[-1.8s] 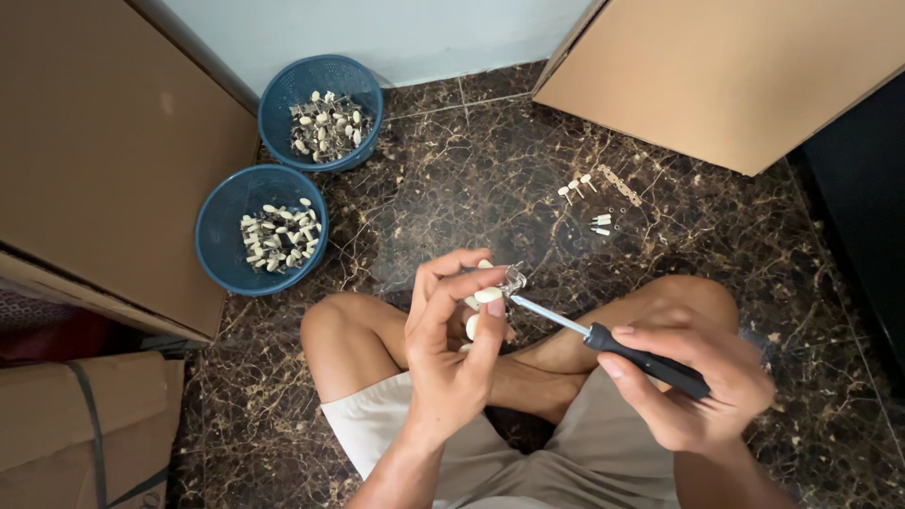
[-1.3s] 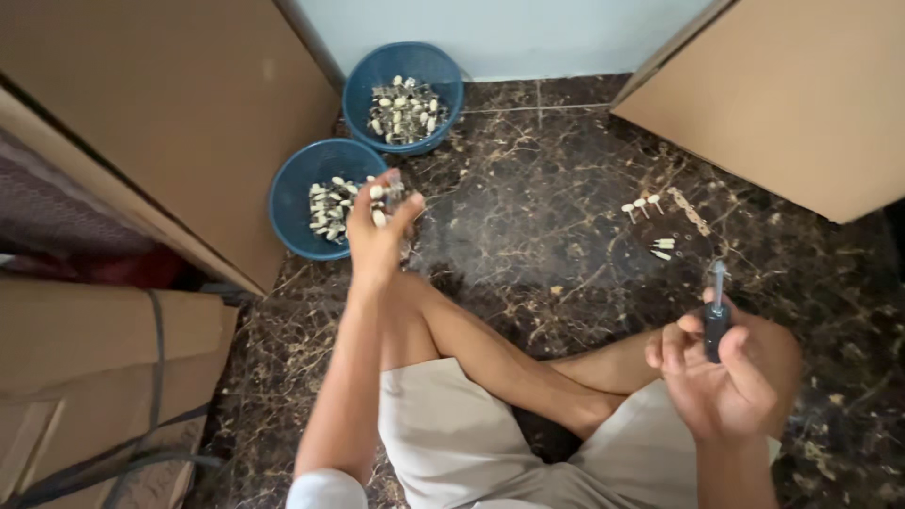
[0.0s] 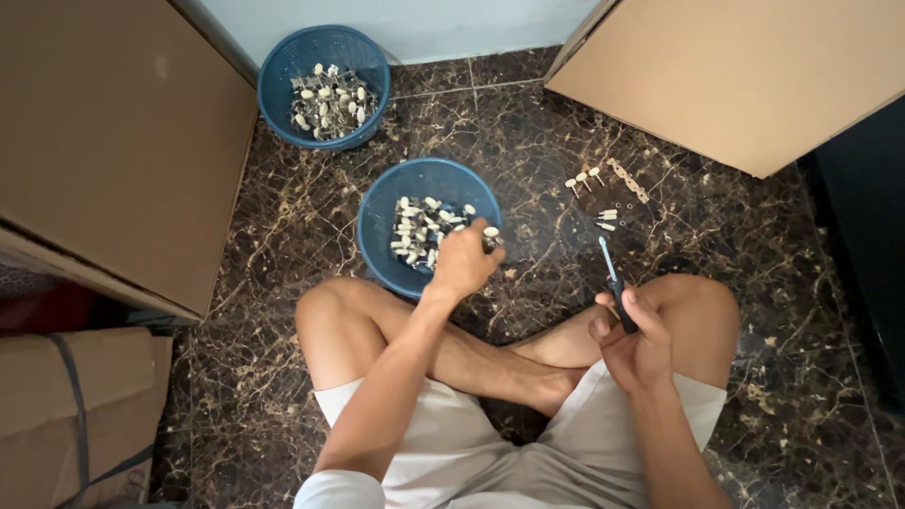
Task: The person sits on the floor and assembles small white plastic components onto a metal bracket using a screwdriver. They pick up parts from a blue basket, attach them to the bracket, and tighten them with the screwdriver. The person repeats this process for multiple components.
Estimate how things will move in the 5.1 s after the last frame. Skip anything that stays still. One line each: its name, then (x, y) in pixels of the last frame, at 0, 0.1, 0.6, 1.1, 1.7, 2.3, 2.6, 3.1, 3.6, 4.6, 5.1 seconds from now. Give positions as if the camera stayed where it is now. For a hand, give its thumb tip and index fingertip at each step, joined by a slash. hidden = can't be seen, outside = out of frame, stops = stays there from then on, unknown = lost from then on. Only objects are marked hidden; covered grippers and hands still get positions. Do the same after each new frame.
black-handled screwdriver: (617, 286) (616, 286) (641, 348) (634, 363) (627, 364) (612, 322) (631, 293) (642, 299) (649, 311) (628, 303) (624, 306)
metal tuner bracket with three white pegs: (491, 239) (494, 240) (529, 315) (520, 343) (512, 344) (515, 346) (523, 335) (543, 329) (528, 342) stops
left hand: (498, 248)/(486, 235) (507, 251)/(494, 239) (515, 311)/(517, 249) (520, 331)/(510, 281) (511, 326)/(501, 291) (499, 314)/(503, 305) (498, 288)/(510, 298) (522, 275)/(547, 312) (507, 278)/(530, 315) (509, 285)/(526, 311) (513, 285)/(536, 312)
right hand: (628, 297)/(618, 285) (627, 296)/(618, 283) (647, 352)/(651, 323) (647, 374)/(652, 346) (642, 375)/(643, 349) (630, 346)/(622, 319) (639, 292)/(654, 257) (658, 295)/(676, 264) (691, 322)/(697, 311) (721, 317)/(749, 290) (729, 330)/(731, 285)

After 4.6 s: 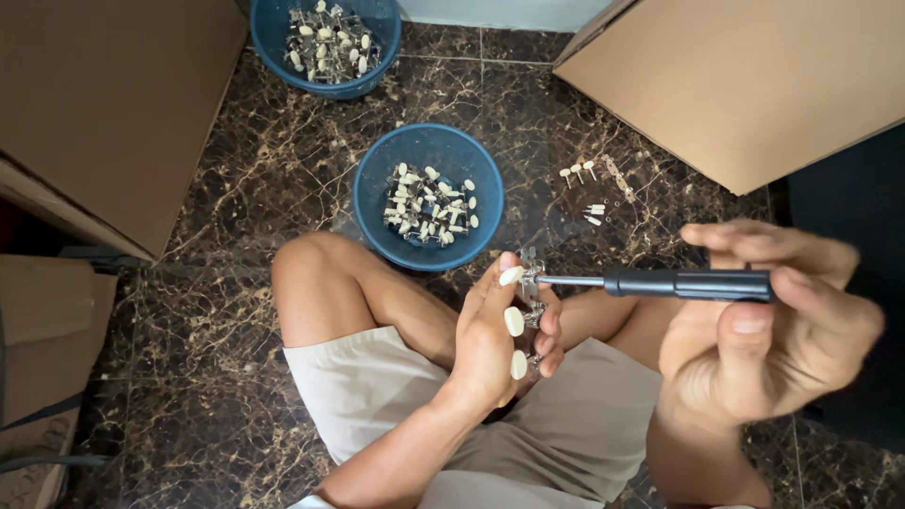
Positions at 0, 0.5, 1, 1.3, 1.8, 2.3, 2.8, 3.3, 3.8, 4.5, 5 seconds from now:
black-handled screwdriver: (655, 283) (651, 285) (644, 280) (640, 278) (636, 271) (637, 277) (633, 274) (632, 275) (630, 271) (629, 277) (623, 274)
right hand: (751, 303)/(783, 279) (758, 316)/(766, 273) (735, 304)/(763, 276) (734, 302)/(757, 267) (710, 303)/(757, 273) (711, 295)/(749, 269) (704, 283)/(738, 258) (700, 285)/(739, 267) (713, 286)/(737, 260) (709, 295)/(725, 263) (706, 290)/(725, 261)

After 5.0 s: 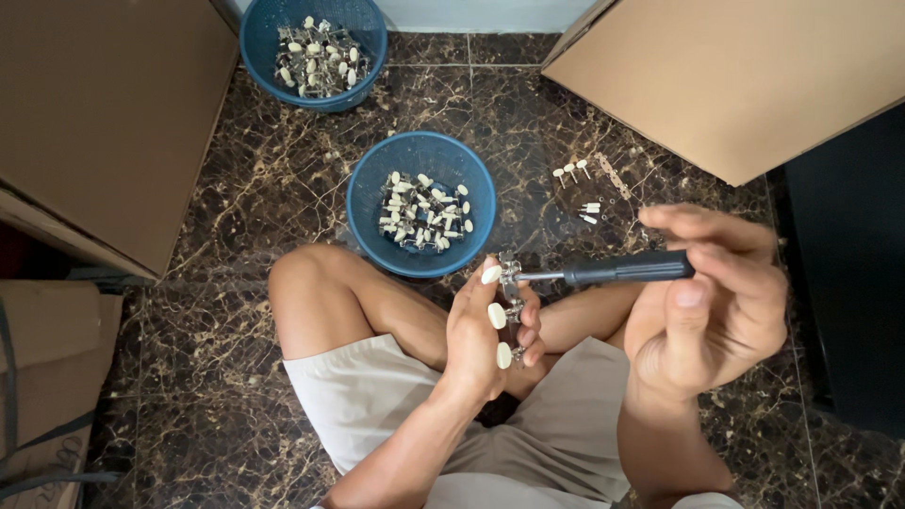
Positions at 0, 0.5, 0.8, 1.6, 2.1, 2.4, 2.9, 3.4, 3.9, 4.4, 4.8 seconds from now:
right hand: (686, 282)/(704, 252) (683, 279)/(711, 259) (696, 276)/(700, 248) (685, 279)/(703, 253) (690, 278)/(699, 243) (678, 266)/(698, 237) (683, 267)/(711, 247) (684, 275)/(704, 253) (683, 278)/(705, 255) (665, 283)/(688, 259) (672, 280)/(695, 257)

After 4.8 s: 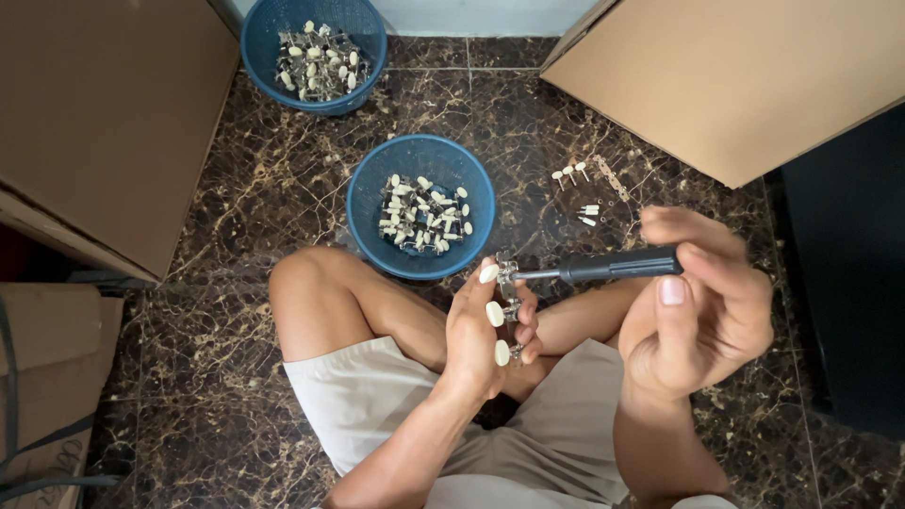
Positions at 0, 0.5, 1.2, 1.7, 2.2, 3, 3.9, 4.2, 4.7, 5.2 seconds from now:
black-handled screwdriver: (598, 267) (597, 270) (602, 264) (602, 263) (602, 263) (612, 275) (533, 257) (542, 239) stops
metal tuner bracket with three white pegs: (509, 311) (509, 311) (510, 311) (510, 311) (510, 311) (511, 310) (494, 309) (495, 305) (497, 297) (513, 295)
left hand: (490, 259)/(516, 286) (490, 260)/(515, 288) (490, 259)/(517, 286) (490, 259)/(517, 284) (490, 259)/(515, 285) (491, 257)/(520, 282) (479, 259)/(515, 277) (477, 259)/(510, 271) (470, 259)/(504, 268) (486, 264)/(508, 269)
right hand: (669, 280)/(691, 256) (669, 286)/(685, 260) (669, 273)/(697, 254) (669, 272)/(697, 258) (669, 272)/(693, 250) (655, 285)/(707, 265) (532, 244)/(538, 237) (527, 275)/(539, 263) (500, 279)/(507, 273) (516, 286)/(520, 281)

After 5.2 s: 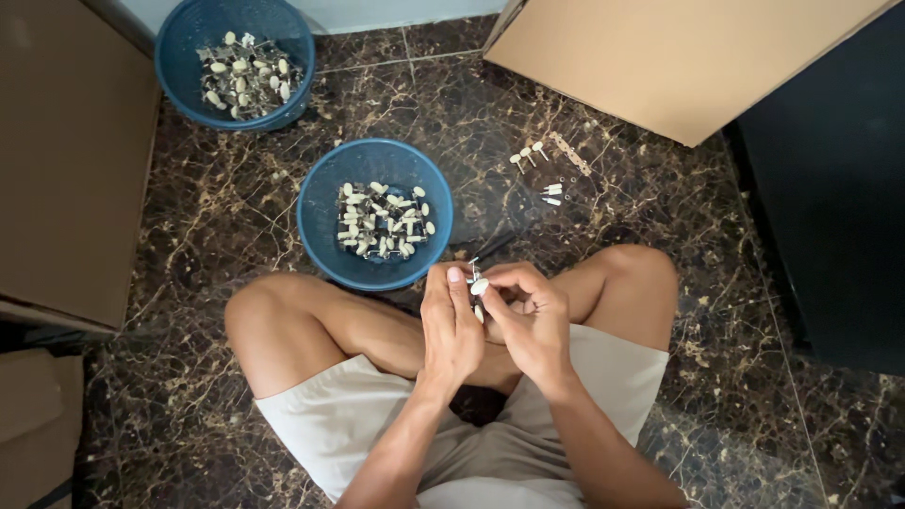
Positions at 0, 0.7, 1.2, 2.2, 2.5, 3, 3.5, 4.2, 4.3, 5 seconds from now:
metal tuner bracket with three white pegs: (479, 297) (488, 289) (486, 287) stops
left hand: (446, 270)/(471, 270) (461, 260)/(468, 267) (458, 258)/(464, 269) (451, 250)/(472, 258) (453, 250)/(473, 257) (457, 251)/(478, 259) (456, 253)/(477, 258) (464, 252)/(485, 258) (465, 252)/(485, 259) (457, 251)/(478, 259)
right hand: (481, 287)/(483, 282) (490, 277)/(494, 271) (485, 268)/(490, 262) (482, 267)/(490, 256) (482, 260)/(487, 252) (485, 255)/(486, 251) (484, 256)/(485, 251) (491, 256)/(491, 253) stops

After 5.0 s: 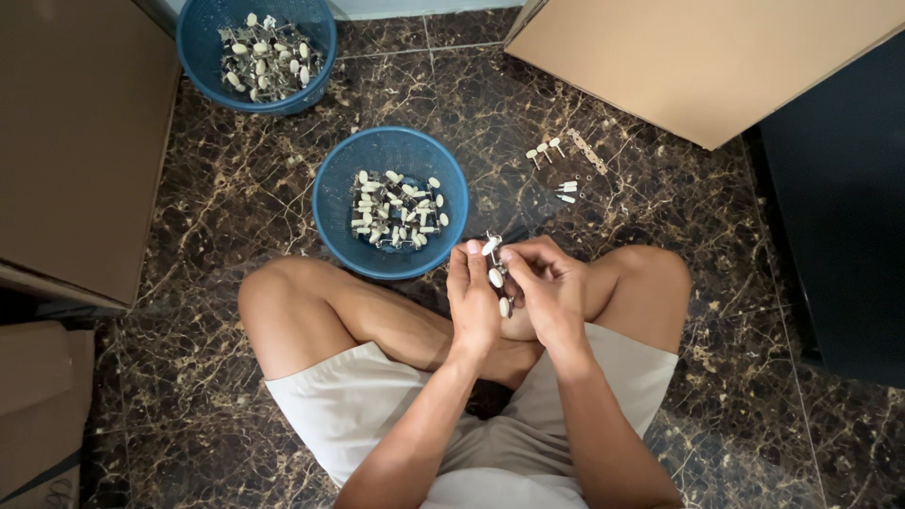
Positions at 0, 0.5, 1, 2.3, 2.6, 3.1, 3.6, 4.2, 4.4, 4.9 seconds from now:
metal tuner bracket with three white pegs: (498, 276) (491, 275) (493, 278) (494, 280) (496, 281) (481, 280) (460, 291) (462, 293) (461, 293) (482, 295)
left hand: (470, 245)/(490, 254) (481, 246)/(498, 253) (485, 248)/(504, 257) (481, 242)/(502, 258) (482, 246)/(498, 255) (473, 250)/(488, 254) (454, 262)/(467, 271) (457, 262)/(471, 266) (458, 263)/(470, 266) (475, 262)/(490, 269)
right hand: (507, 251)/(505, 246) (504, 259)/(499, 250) (498, 262)/(501, 253) (499, 272)/(497, 271) (499, 269)/(496, 271) (509, 256)/(512, 258) (598, 186)/(602, 192) (592, 192)/(594, 193) (607, 182)/(605, 189) (509, 268)/(504, 249)

